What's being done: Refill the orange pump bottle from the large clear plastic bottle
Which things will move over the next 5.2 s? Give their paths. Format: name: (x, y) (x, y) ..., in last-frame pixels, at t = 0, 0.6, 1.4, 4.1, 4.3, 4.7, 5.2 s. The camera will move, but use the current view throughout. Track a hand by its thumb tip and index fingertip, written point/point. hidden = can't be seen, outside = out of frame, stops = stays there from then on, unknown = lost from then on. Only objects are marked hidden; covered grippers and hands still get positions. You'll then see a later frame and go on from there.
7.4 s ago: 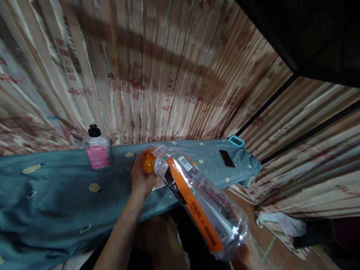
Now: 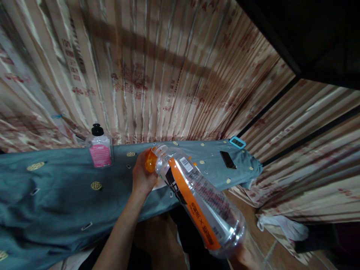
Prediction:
large clear plastic bottle with orange label: (200, 202) (192, 199) (182, 201) (93, 186) stops
orange pump head with dip tube: hidden (196, 166) (196, 166) (198, 164) (211, 161) (212, 141) (211, 115)
left hand: (159, 164)/(152, 150) (155, 161)/(151, 151) (144, 168)/(133, 156) (106, 227)/(67, 220) (126, 218)/(107, 205) (157, 173)/(132, 154) (157, 173)/(137, 158)
right hand: (227, 244)/(211, 210) (220, 222)/(197, 219) (204, 245)/(184, 202) (199, 166)/(197, 168) (206, 162)/(204, 163) (206, 144)/(208, 141) (201, 115)/(202, 116)

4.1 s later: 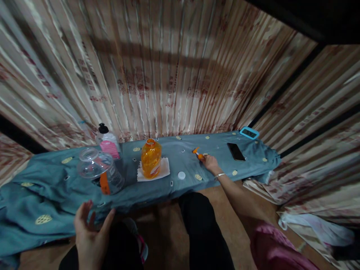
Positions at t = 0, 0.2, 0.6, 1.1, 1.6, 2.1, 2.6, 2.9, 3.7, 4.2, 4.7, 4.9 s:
orange pump head with dip tube: (200, 157) (213, 153) (210, 132) (204, 105) (151, 129) (150, 137) stops
left hand: (115, 206)/(90, 200) (130, 201)/(117, 190) (159, 165)/(136, 149) (159, 165)/(142, 152) (157, 164)/(144, 154) (157, 163)/(146, 154) stops
right hand: (203, 159)/(201, 161) (210, 154)/(207, 156) (205, 136)/(206, 132) (193, 106)/(194, 107) (143, 139)/(149, 137) (141, 153)/(149, 135) (144, 151)/(144, 141) (145, 149)/(147, 142) (144, 153)/(147, 140) (144, 151)/(149, 142) (143, 150)/(151, 142) (142, 152)/(148, 140)

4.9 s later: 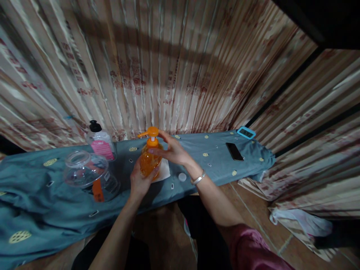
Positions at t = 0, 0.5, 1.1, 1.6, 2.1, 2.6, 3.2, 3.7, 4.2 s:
orange pump head with dip tube: (152, 137) (152, 137) (152, 138) (152, 138) (152, 136) (151, 136) (145, 135) (149, 135) (152, 137)
white paper tissue: (163, 171) (163, 171) (163, 171) (163, 171) (162, 171) (157, 174) (157, 174) (162, 148) (165, 155)
right hand: (141, 153)/(147, 140) (142, 154)/(145, 139) (141, 150)/(144, 143) (140, 150)/(143, 143) (161, 161)/(166, 154) (162, 172)/(158, 170) (162, 170)/(157, 171) (155, 145)/(154, 142) (162, 136)/(154, 143)

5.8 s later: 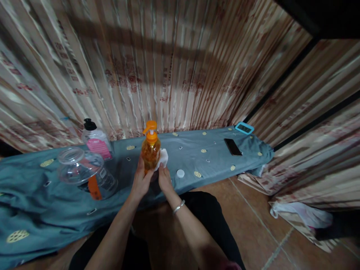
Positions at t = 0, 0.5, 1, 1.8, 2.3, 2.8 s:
orange pump bottle: (151, 154) (150, 154) (152, 151) (155, 146) (179, 137) (181, 138)
orange pump head with dip tube: (151, 132) (150, 131) (152, 128) (155, 123) (186, 116) (187, 116)
white paper tissue: (163, 158) (163, 153) (163, 153) (155, 167) stops
right hand: (158, 163)/(152, 161) (159, 148)/(156, 161) (162, 153)/(157, 154) (151, 171)/(152, 149) (169, 151)/(178, 144) (172, 153)/(181, 142)

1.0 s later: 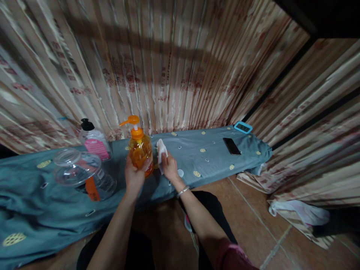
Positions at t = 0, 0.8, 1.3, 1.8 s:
orange pump bottle: (151, 151) (154, 146) (178, 137) (179, 137)
orange pump head with dip tube: (151, 128) (154, 122) (185, 115) (185, 115)
white paper tissue: (161, 153) (153, 167) stops
right hand: (160, 153)/(156, 154) (149, 171)/(151, 149) (168, 150)/(177, 143) (171, 153)/(180, 141)

